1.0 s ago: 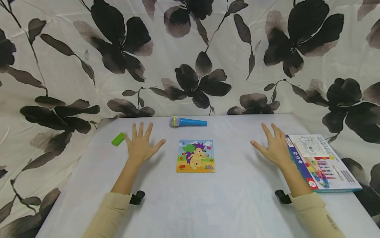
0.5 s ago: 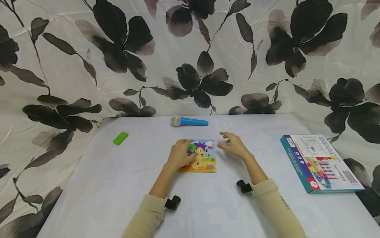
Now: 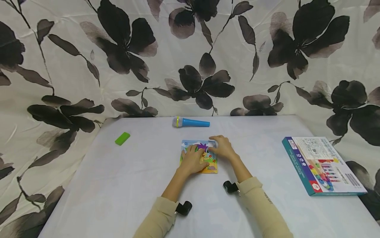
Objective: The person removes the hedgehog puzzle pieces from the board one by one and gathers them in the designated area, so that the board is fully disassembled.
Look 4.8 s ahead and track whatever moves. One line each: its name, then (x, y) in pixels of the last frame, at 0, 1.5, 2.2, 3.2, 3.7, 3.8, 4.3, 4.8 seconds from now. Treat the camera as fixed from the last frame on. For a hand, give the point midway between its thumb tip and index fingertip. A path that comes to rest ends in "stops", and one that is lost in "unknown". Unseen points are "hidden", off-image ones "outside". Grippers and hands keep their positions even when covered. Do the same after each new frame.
sky corner puzzle piece with pink butterfly: (210, 145) (210, 146) (212, 145) (248, 145) (252, 146) stops
right hand: (203, 143) (202, 146) (208, 141) (244, 140) (246, 141) (247, 141) (247, 141) (228, 137)

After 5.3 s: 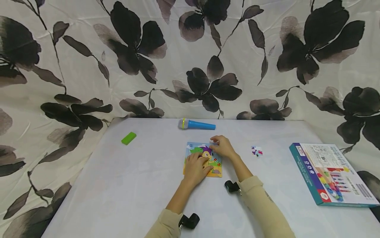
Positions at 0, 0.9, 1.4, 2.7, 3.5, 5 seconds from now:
puzzle piece with purple hedgehog spikes: (204, 149) (204, 149) (205, 149) (205, 149) (204, 148) (243, 147)
right hand: (205, 142) (201, 148) (202, 148) (203, 146) (203, 145) (240, 142)

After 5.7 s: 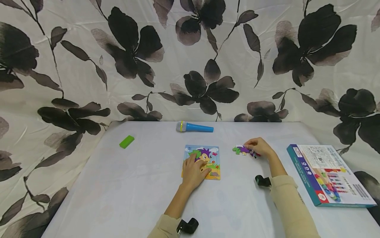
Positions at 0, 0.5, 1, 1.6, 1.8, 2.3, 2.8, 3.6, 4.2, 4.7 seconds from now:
right hand: (239, 146) (238, 146) (238, 146) (245, 146) (247, 147) (244, 147) (207, 147) (191, 150) stops

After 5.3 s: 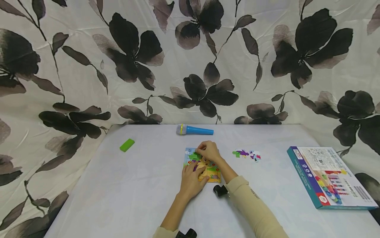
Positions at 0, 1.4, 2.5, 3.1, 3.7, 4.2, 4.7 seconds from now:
sky corner puzzle piece with green leaves: (192, 153) (225, 149) (228, 153) stops
right hand: (191, 150) (221, 142) (224, 147) (224, 147) (219, 149) (205, 162) (205, 163)

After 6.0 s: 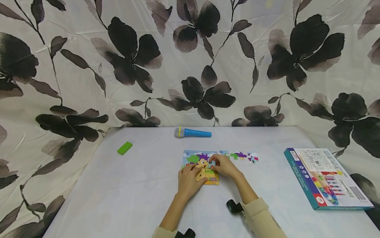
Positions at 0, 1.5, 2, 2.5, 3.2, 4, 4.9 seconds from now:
puzzle edge piece with paw and red flower: (210, 165) (257, 169) stops
right hand: (205, 165) (254, 164) (253, 165) (252, 166) (240, 163) (203, 162) (193, 163)

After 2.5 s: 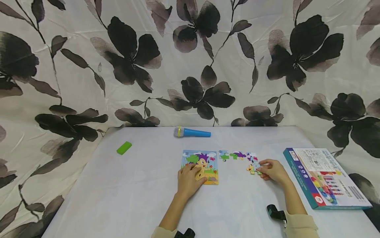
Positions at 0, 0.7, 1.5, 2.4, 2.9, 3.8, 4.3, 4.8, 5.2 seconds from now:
puzzle piece with tan hedgehog body: (200, 165) (200, 165) (200, 165) (200, 165) (199, 165) (199, 165) (200, 161) (206, 160) (217, 161)
right hand: (252, 166) (239, 163) (202, 161) (193, 163) (193, 162) (194, 162) (194, 157) (202, 153) (213, 155)

